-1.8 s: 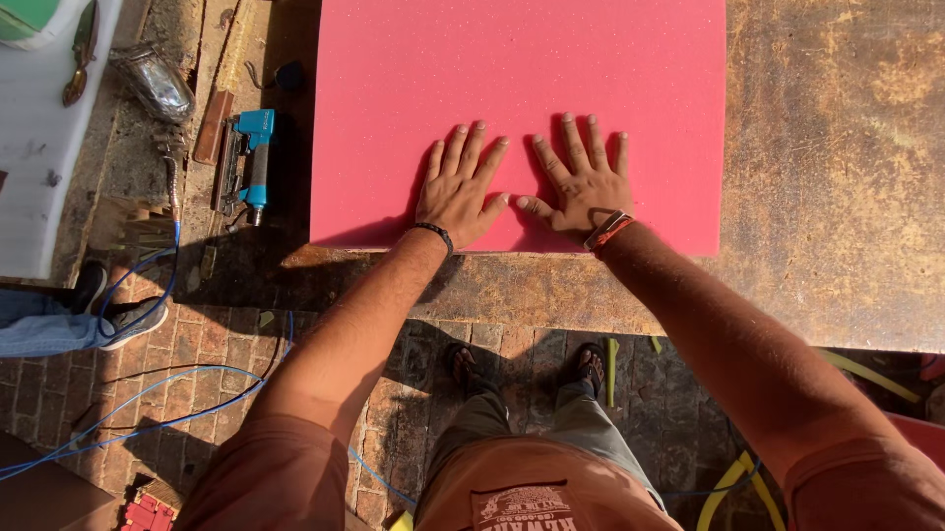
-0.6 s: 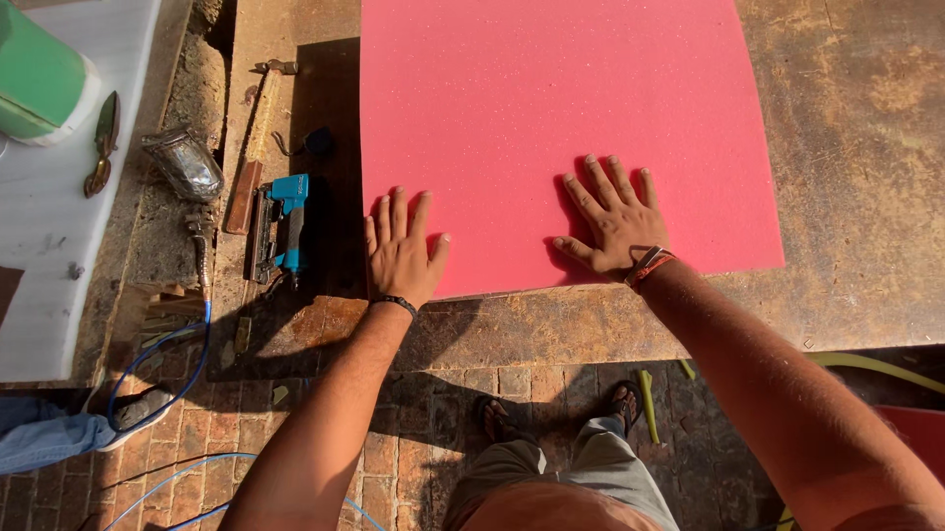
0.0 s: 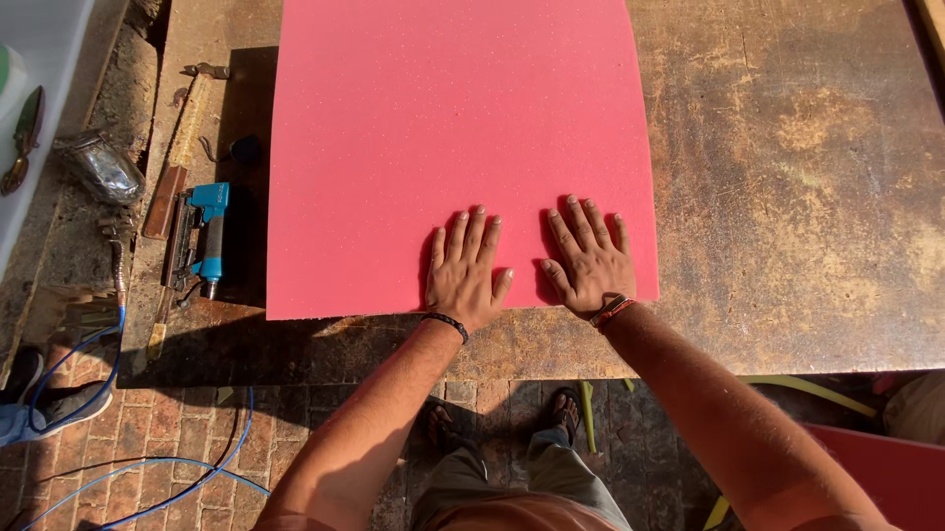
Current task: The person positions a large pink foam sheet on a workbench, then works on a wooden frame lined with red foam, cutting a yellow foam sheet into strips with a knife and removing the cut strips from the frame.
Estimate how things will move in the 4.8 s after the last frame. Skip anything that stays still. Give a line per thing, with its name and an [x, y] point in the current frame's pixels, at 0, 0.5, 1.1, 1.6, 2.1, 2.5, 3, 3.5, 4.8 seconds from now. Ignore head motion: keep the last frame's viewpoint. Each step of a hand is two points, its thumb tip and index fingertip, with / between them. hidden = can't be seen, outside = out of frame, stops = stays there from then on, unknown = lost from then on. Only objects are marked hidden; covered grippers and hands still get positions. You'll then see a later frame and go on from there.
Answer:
pink foam block on wooden frame: [461, 136] [448, 130] [398, 229] [391, 240] [482, 221] [504, 227] [511, 213] [509, 227] [499, 217]
left hand: [509, 268]/[488, 218] [504, 292]/[468, 245] [314, 369]/[302, 326] [494, 367]/[435, 297] [475, 393]/[479, 301] [510, 343]/[498, 284] [510, 358]/[502, 296] [437, 330]/[431, 283] [547, 375]/[590, 313]
right hand: [543, 262]/[553, 210] [599, 196]/[608, 215] [480, 419]/[475, 408] [558, 221]/[569, 193] [646, 330]/[669, 284] [525, 396]/[513, 308] [533, 399]/[518, 316] [440, 331]/[444, 275] [606, 351]/[608, 293]

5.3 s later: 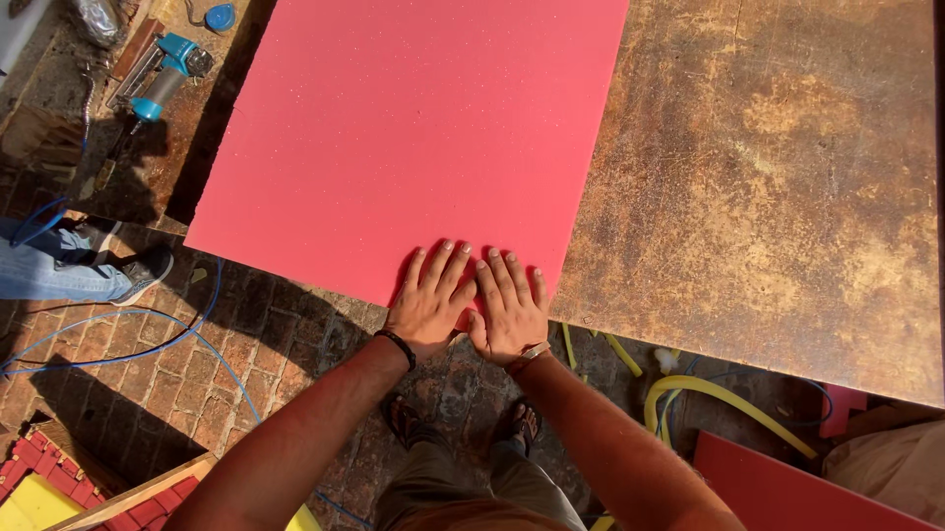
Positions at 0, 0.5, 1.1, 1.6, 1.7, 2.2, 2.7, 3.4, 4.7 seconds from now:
pink foam block on wooden frame: [421, 118] [419, 114] [414, 112] [411, 112] [411, 113] [423, 133] [435, 130] [407, 134] [412, 138]
left hand: [461, 307]/[472, 276] [440, 314]/[450, 256] [448, 337]/[451, 256] [474, 310]/[475, 249] [464, 324]/[476, 248] [352, 261]/[338, 252] [349, 278]/[344, 264] [296, 263]/[282, 260] [331, 258]/[330, 257]
right hand: [473, 307]/[484, 259] [464, 297]/[474, 245] [471, 297]/[467, 244] [486, 290]/[480, 240] [485, 286]/[483, 236] [462, 269]/[489, 245] [360, 292]/[373, 300] [319, 275]/[348, 288] [530, 287]/[555, 262]

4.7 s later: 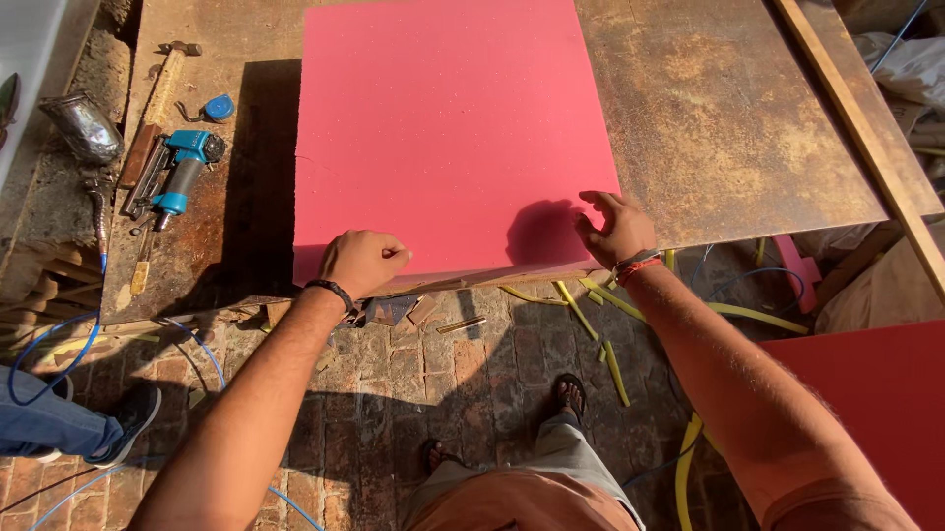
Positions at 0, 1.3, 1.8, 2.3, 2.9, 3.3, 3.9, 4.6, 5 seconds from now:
pink foam block on wooden frame: [450, 133] [449, 139] [516, 117] [529, 116] [525, 110] [509, 130] [449, 116] [520, 96] [519, 97]
left hand: [405, 256]/[400, 259] [498, 275]/[423, 234] [391, 196]/[358, 167] [520, 217]/[509, 180] [521, 220]/[501, 182] [501, 236]/[463, 201] [451, 251]/[404, 228] [511, 195]/[486, 144] [525, 205]/[510, 167]
right hand: [577, 220]/[585, 198] [562, 148]/[581, 177] [508, 263]/[503, 269] [532, 217]/[529, 181] [617, 193]/[668, 141] [610, 219]/[623, 224] [558, 105]/[588, 63] [533, 185]/[541, 142] [528, 195]/[526, 164]

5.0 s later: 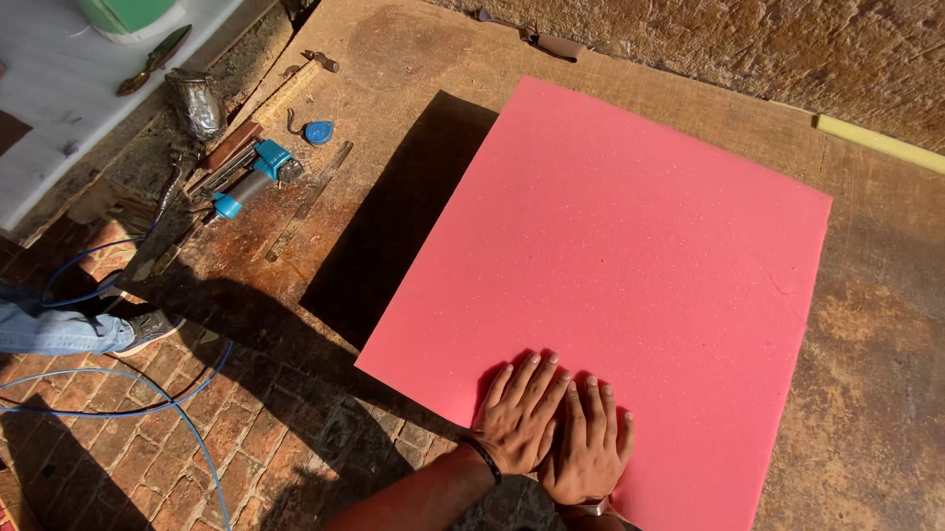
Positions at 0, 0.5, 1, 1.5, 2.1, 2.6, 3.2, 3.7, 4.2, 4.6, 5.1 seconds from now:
pink foam block on wooden frame: [613, 295] [608, 300] [524, 276] [507, 263] [595, 289] [558, 296] [564, 326] [706, 428] [621, 334] [511, 239] [506, 226]
left hand: [553, 417]/[559, 365] [501, 429]/[517, 377] [291, 382]/[289, 357] [250, 328]/[258, 313] [337, 321]/[349, 311] [342, 300]/[359, 294] [393, 326]/[411, 308] [569, 281]/[562, 220] [452, 399]/[424, 353] [440, 321]/[453, 282] [456, 340]/[473, 306]
right hand: [559, 417]/[578, 378] [559, 382]/[572, 341] [375, 345]/[386, 309] [380, 331]/[401, 315] [465, 263]/[475, 255] [441, 383]/[457, 338] [439, 364]/[476, 334] outside/[649, 527] [727, 520]/[745, 451] [432, 290]/[467, 257] [378, 328]/[400, 281]

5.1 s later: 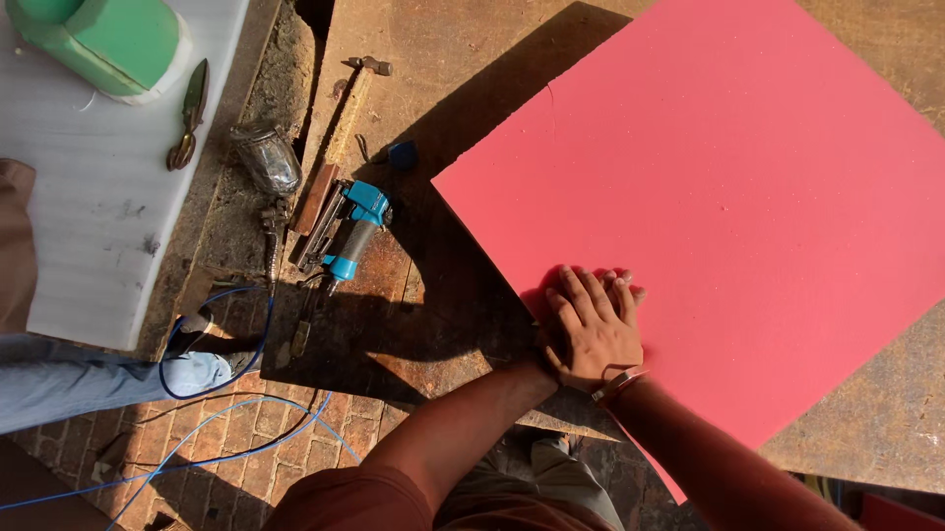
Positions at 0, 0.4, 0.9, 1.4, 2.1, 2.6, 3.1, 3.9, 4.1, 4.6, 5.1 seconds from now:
pink foam block on wooden frame: [709, 214] [714, 205] [725, 220] [793, 207] [817, 241] [814, 247] [650, 228] [637, 258] stops
metal glue spray gun: [270, 165] [270, 165] [270, 165] [270, 165] [270, 165] [270, 165] [270, 165] [270, 165] [256, 160] [285, 161] [292, 163]
left hand: [610, 327]/[623, 289] [615, 296]/[634, 262] [550, 170]/[490, 121] [635, 427]/[640, 415] [668, 301]/[682, 238] [634, 144]/[588, 103] [476, 317]/[421, 297] [337, 305]/[335, 298] [296, 247]/[291, 243] [318, 226]/[308, 231] [324, 242]/[313, 237]
right hand: [548, 345]/[556, 290] [565, 319]/[579, 266] [595, 364]/[595, 306] [820, 363]/[828, 323] [591, 334]/[622, 261] [591, 308]/[627, 245] [584, 405]/[599, 343] [420, 336]/[420, 304] [342, 304]/[347, 275] [331, 330]/[345, 306] [337, 343]/[352, 320]

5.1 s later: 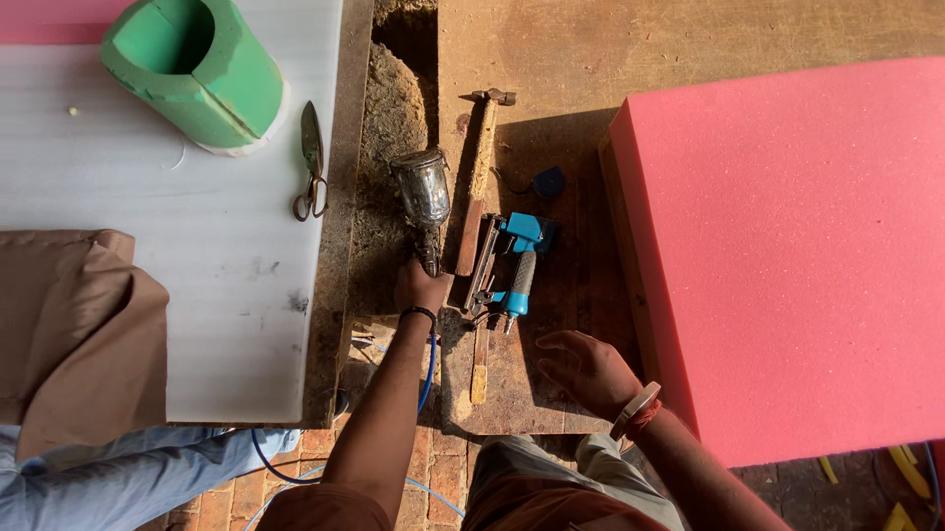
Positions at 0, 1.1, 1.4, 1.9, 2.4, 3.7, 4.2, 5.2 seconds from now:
pink foam block on wooden frame: [805, 251] [805, 251] [805, 251] [805, 251] [761, 247] [719, 231] stops
metal glue spray gun: [424, 193] [422, 190] [418, 184] [856, 349] outside outside outside outside
left hand: [443, 271]/[426, 268] [442, 267]/[434, 269] [422, 287]/[417, 284] [730, 460]/[730, 425] [899, 462]/[927, 423] [876, 434]/outside [876, 426]/outside [866, 416]/outside
right hand: [542, 367]/[541, 342] [443, 436]/[451, 412] [435, 419]/[435, 406] [682, 437]/[748, 384] outside outside outside outside/[922, 500]

